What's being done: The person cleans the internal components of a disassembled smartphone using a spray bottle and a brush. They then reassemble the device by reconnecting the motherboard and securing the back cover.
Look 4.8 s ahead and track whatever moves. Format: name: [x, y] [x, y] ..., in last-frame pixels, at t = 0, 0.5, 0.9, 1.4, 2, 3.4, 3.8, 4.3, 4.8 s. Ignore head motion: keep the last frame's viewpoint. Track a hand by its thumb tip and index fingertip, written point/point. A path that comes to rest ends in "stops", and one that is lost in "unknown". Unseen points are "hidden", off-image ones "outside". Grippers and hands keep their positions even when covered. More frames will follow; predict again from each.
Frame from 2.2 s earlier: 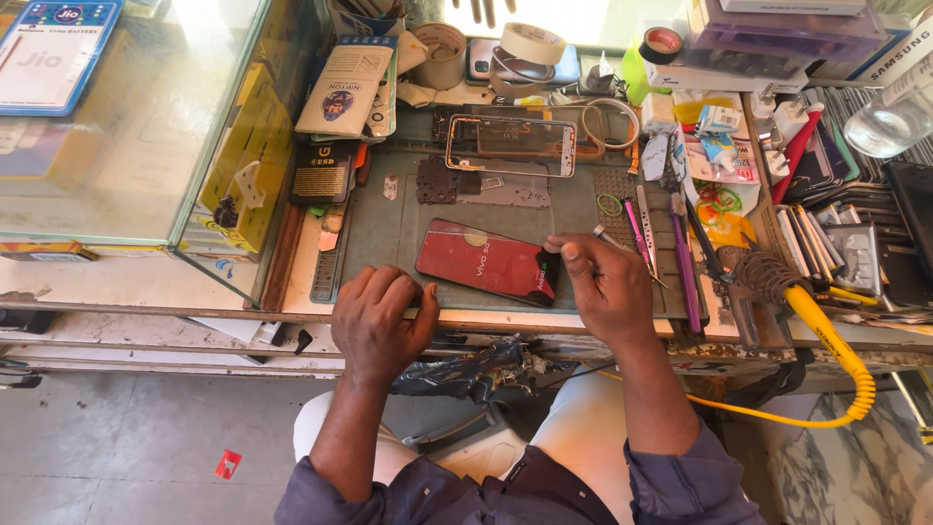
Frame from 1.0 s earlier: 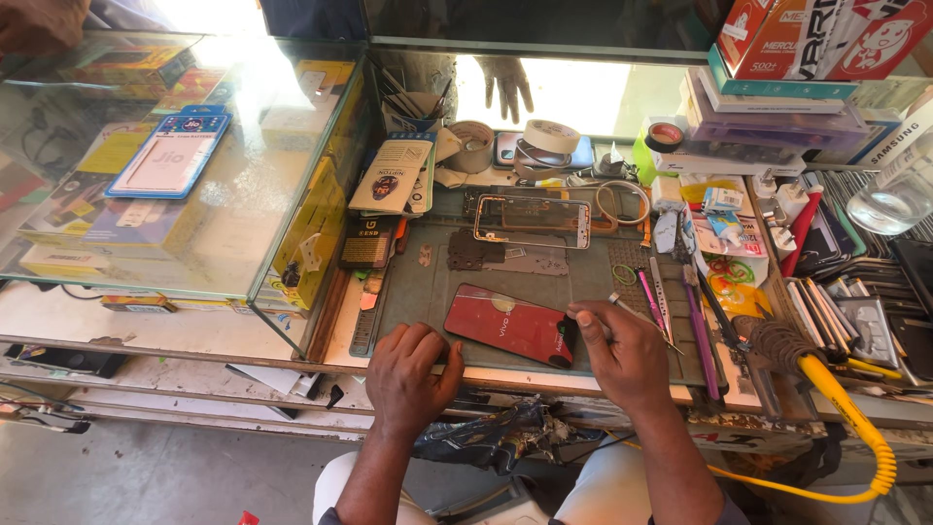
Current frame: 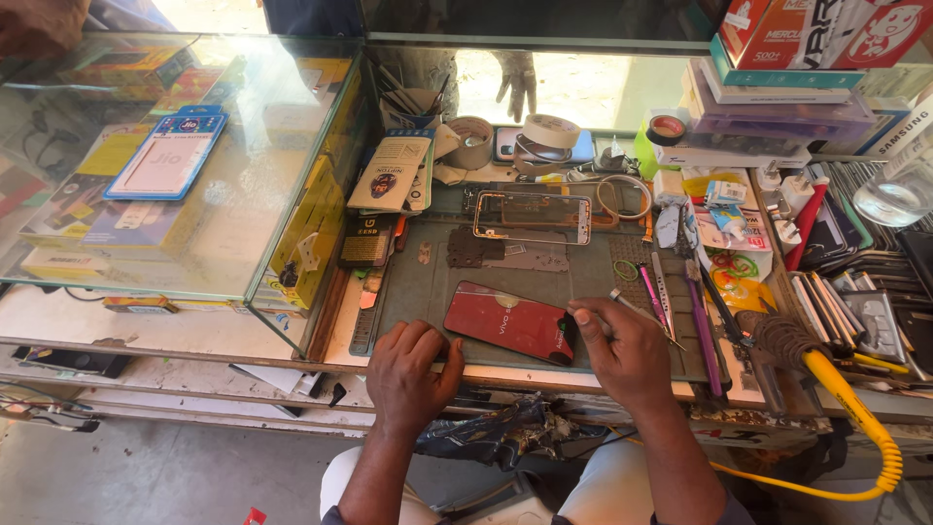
right hand: [578, 313]/[576, 306] [577, 313]/[574, 306] [576, 314]/[575, 308] [575, 314]/[573, 307] [578, 313]/[577, 306] [593, 295]/[581, 295] [580, 306]/[573, 304] [571, 305]/[577, 310] [589, 297]/[589, 316]

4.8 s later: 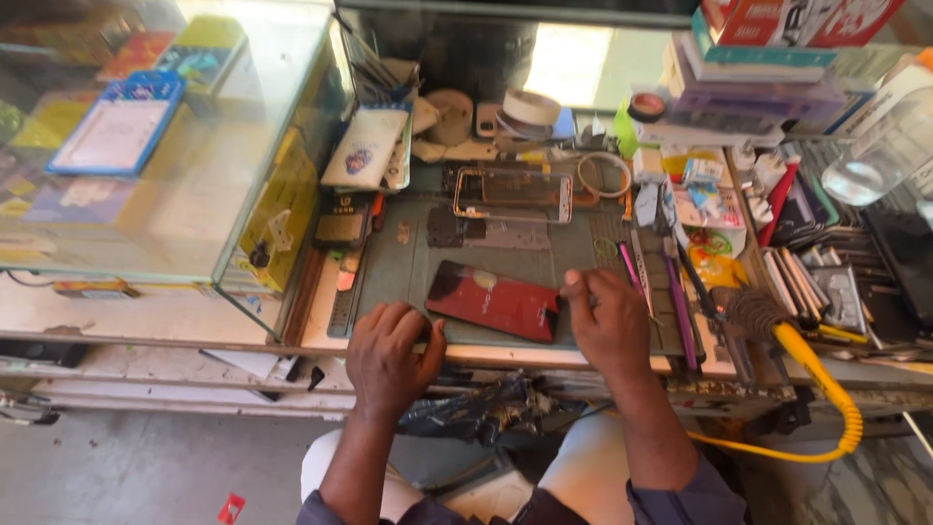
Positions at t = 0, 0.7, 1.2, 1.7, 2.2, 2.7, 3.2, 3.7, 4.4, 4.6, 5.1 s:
left hand: [438, 320]/[422, 337] [440, 320]/[425, 334] [468, 343]/[429, 338] stops

